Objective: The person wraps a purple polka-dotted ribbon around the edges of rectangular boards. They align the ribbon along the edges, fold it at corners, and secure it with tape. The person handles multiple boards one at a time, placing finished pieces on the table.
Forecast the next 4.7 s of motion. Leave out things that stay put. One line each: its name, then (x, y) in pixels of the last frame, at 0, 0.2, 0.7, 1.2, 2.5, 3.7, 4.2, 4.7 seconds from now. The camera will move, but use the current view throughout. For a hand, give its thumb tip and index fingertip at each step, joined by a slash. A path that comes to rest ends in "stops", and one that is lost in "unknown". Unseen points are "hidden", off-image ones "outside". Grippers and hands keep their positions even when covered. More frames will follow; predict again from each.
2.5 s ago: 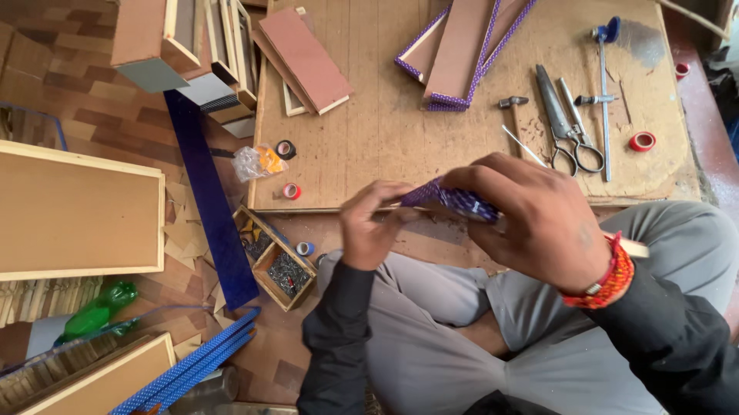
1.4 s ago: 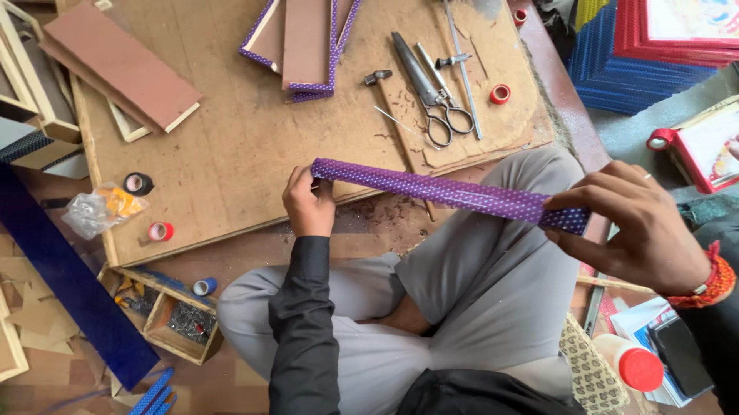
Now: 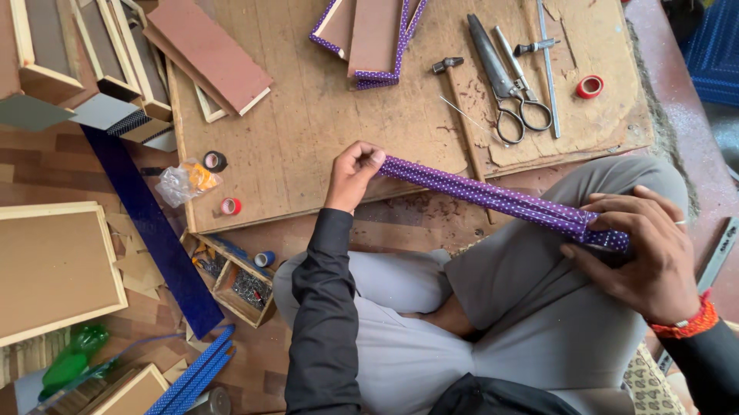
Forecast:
rectangular wooden-framed board with purple edging: (485, 199) (484, 200) (489, 197) (467, 183) (475, 186) (464, 207) (463, 198) (461, 224)
purple polka-dot tape roll: (606, 240) (605, 239) (607, 237) (611, 233) (600, 212) (608, 253) (560, 254) (510, 301)
left hand: (381, 153)/(383, 156) (378, 152)/(383, 158) (423, 162)/(383, 123) (565, 196)/(515, 139) (387, 148)/(350, 135) (560, 239)/(567, 209) (483, 238)/(489, 217) (393, 195)/(387, 166)
right hand: (570, 248)/(597, 221) (567, 238)/(593, 220) (576, 238)/(597, 219) (577, 232)/(602, 213) (560, 218)/(594, 196) (570, 249)/(592, 224) (532, 260)/(529, 245) (510, 302)/(477, 293)

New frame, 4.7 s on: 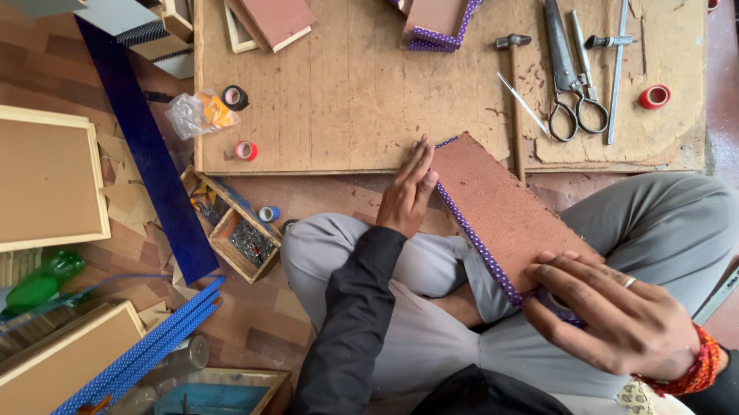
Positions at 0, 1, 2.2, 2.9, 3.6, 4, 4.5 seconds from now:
rectangular wooden-framed board with purple edging: (510, 217) (505, 205) (514, 191) (516, 182) (511, 187) (478, 232) (463, 244)
purple polka-dot tape roll: (562, 307) (556, 301) (580, 273) (575, 271) (571, 253) (540, 221) (490, 219)
left hand: (433, 173)/(429, 141) (441, 153)/(397, 114) (514, 263)/(517, 254) (458, 173)/(462, 164) (420, 144)/(432, 125) (450, 233)/(459, 182) (452, 222)/(458, 208)
right hand: (560, 308)/(528, 292) (563, 306)/(526, 292) (580, 294)/(541, 262) (573, 283)/(540, 260) (567, 264)/(543, 246) (526, 246)/(523, 206) (475, 242)/(483, 202)

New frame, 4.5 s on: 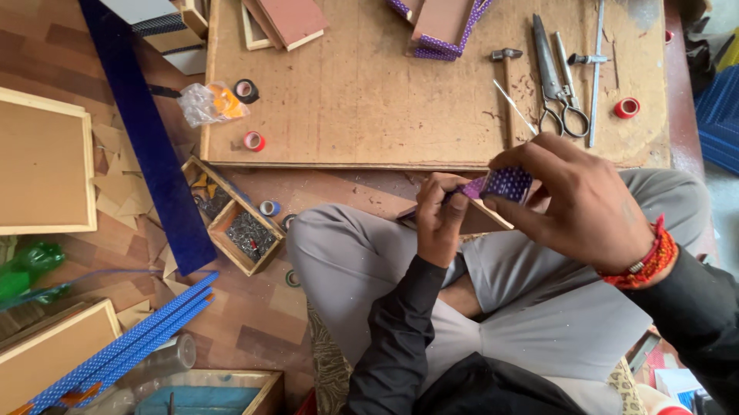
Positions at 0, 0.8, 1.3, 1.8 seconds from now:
rectangular wooden-framed board with purple edging: (478, 214) (465, 224) (454, 230) (462, 221)
purple polka-dot tape roll: (508, 184) (513, 262) (494, 268) (497, 260)
left hand: (466, 197)/(468, 189) (423, 198)/(439, 193) (471, 225)/(432, 177) (445, 205)/(455, 174)
right hand: (494, 206)/(501, 170) (502, 278)/(485, 236) (484, 292)/(473, 244) (488, 278)/(479, 235)

